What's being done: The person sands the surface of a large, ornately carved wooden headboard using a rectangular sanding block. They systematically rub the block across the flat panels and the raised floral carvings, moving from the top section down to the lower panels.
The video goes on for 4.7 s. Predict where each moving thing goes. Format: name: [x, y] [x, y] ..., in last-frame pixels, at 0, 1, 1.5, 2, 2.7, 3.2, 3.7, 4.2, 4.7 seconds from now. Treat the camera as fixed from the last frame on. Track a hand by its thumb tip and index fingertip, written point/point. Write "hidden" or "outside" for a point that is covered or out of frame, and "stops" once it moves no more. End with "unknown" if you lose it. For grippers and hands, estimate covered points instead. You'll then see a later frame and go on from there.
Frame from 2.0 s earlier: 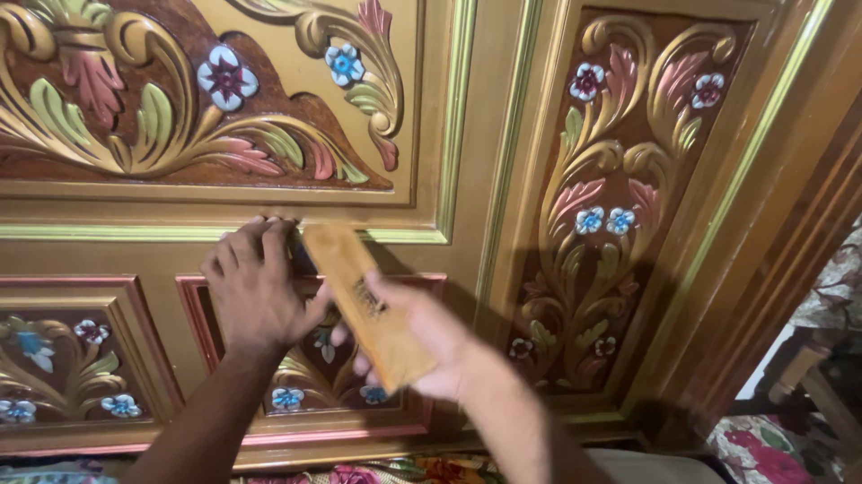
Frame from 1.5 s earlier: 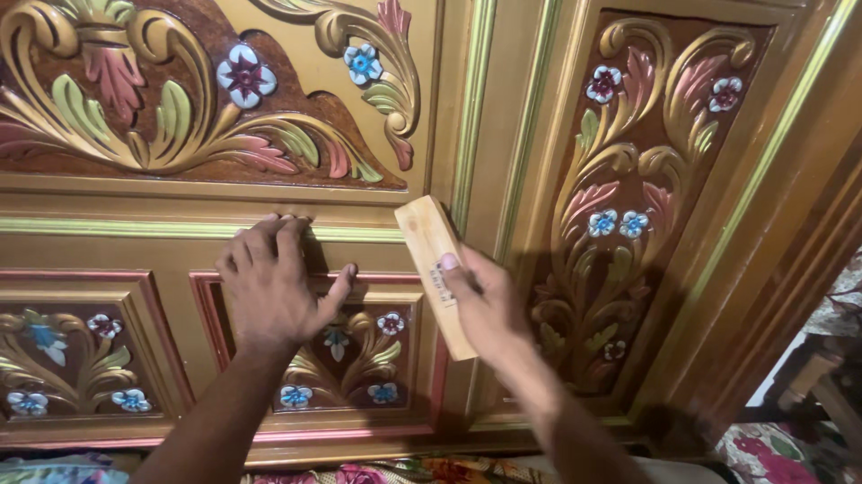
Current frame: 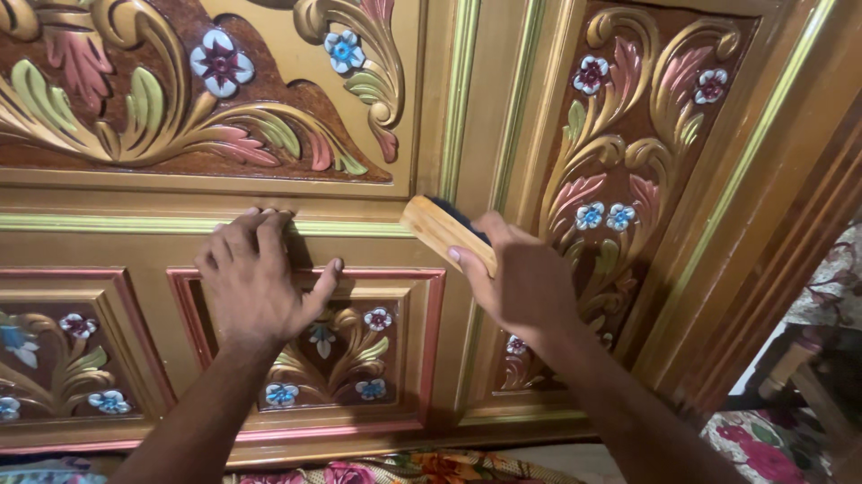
wooden block brush: [455, 241] [415, 271] [496, 168] [481, 257] [482, 193] [480, 202] [461, 288] [459, 290] [430, 220]
right hand: [456, 248]/[477, 233] [431, 276]/[432, 259] [500, 171]/[518, 168] [481, 260]/[502, 259] [486, 193]/[498, 192] [480, 201]/[499, 204] [457, 290]/[481, 290] [458, 293]/[474, 287] [434, 220]/[447, 210]

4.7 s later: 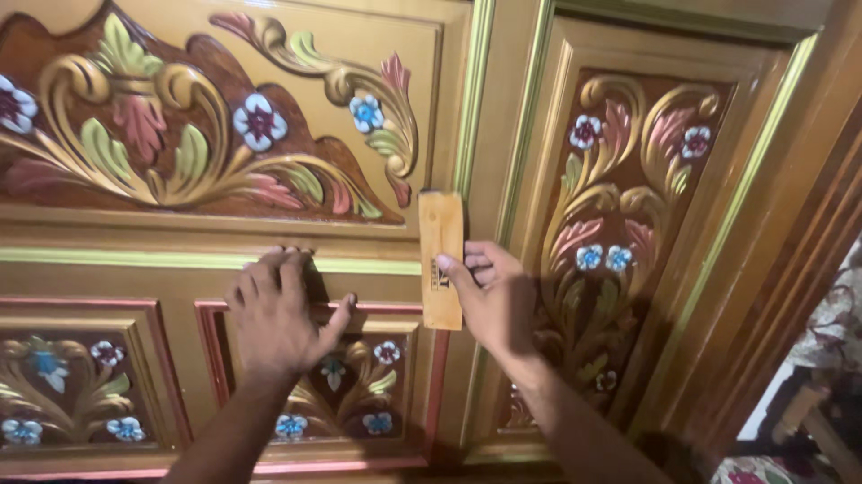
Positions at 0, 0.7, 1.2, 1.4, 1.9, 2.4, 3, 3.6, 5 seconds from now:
wooden block brush: [442, 261] [434, 184] [438, 210] [438, 209] [438, 211] [435, 222] [432, 227] [494, 55] outside
left hand: [348, 295]/[300, 252] [345, 298]/[298, 252] [344, 299]/[298, 252] [345, 298]/[298, 252] [444, 282]/[401, 205] [456, 282]/[405, 203] [447, 283]/[396, 204] [475, 149]/[451, 41] outside
right hand: [445, 261]/[457, 251] [435, 179]/[457, 187] [441, 207]/[462, 216] [441, 217]/[457, 233] [439, 225]/[456, 228] [507, 124]/[562, 85] [550, 60]/outside [541, 64]/outside [541, 60]/outside

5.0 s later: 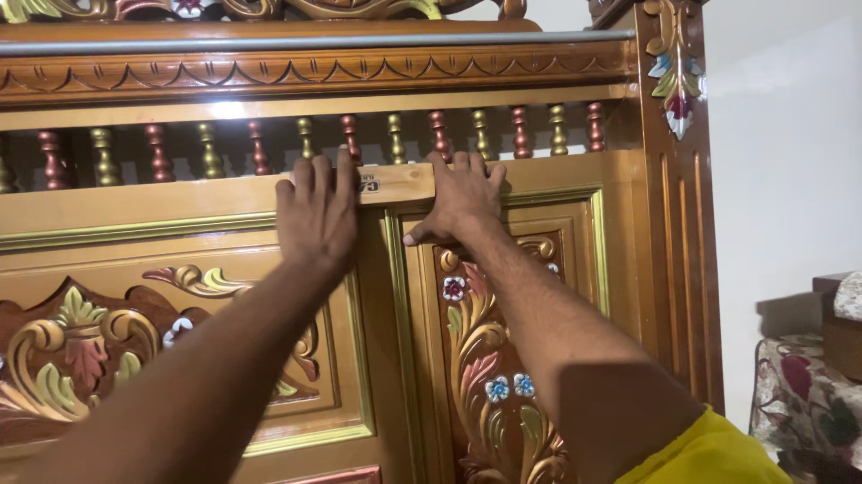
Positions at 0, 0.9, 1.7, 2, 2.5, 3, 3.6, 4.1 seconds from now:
wooden block brush: [366, 186] [253, 188] [306, 184] [211, 178] [352, 195] [302, 184] [205, 186] [293, 186]
left hand: [336, 208]/[333, 141] [231, 222]/[216, 146] [295, 233]/[274, 135] [193, 215]/[166, 139] [386, 225]/[326, 144] [342, 207]/[274, 148] [251, 206]/[157, 156] [337, 210]/[261, 150]

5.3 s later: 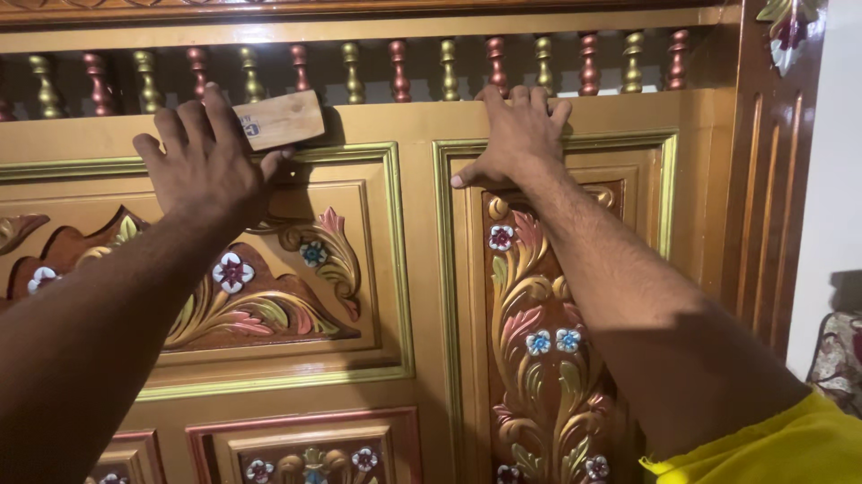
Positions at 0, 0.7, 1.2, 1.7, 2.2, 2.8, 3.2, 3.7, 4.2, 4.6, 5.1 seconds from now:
wooden block brush: [248, 129] [411, 123] [303, 108] [216, 121] [325, 130] [318, 116] [186, 131] [342, 170] [260, 181] [207, 181] [316, 190]
left hand: [281, 156]/[206, 86] [421, 152]/[422, 81] [336, 148]/[299, 78] [248, 149]/[207, 90] [348, 163]/[330, 97] [335, 145]/[321, 80] [223, 161]/[183, 100] [365, 203]/[337, 162] [271, 218]/[270, 143] [227, 214]/[210, 145] [315, 213]/[313, 153]

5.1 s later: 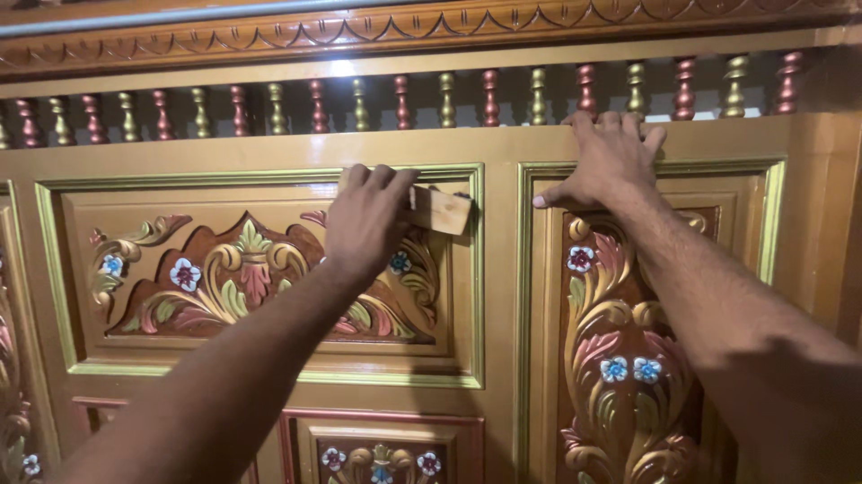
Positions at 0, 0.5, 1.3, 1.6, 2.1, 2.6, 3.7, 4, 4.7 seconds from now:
wooden block brush: [407, 203] [321, 195] [226, 179] [287, 155] [268, 145] [220, 155] [174, 155] [236, 139] [274, 151]
left hand: [404, 224]/[408, 170] [340, 221]/[323, 188] [249, 202]/[219, 192] [292, 174]/[282, 139] [286, 168]/[274, 136] [234, 171]/[223, 152] [180, 161]/[185, 158] [240, 146]/[238, 132] [293, 171]/[284, 149]

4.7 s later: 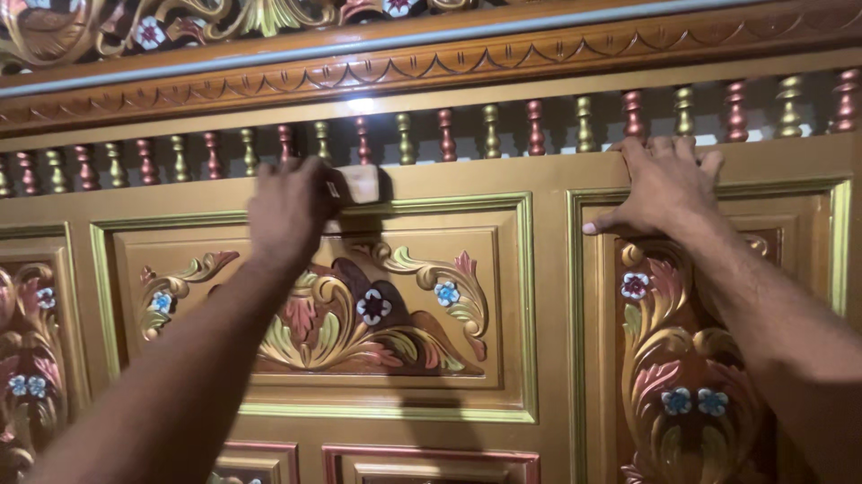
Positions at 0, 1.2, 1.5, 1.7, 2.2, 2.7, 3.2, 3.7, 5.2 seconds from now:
wooden block brush: [323, 187] [435, 179] [478, 176] [435, 180] [327, 183] [219, 192] [415, 174] [488, 139] [503, 171]
left hand: [341, 205]/[332, 184] [454, 210]/[437, 169] [485, 208]/[480, 163] [446, 206]/[440, 168] [347, 211]/[326, 169] [244, 205]/[230, 197] [432, 206]/[419, 177] [513, 177]/[478, 143] [515, 202]/[507, 145]

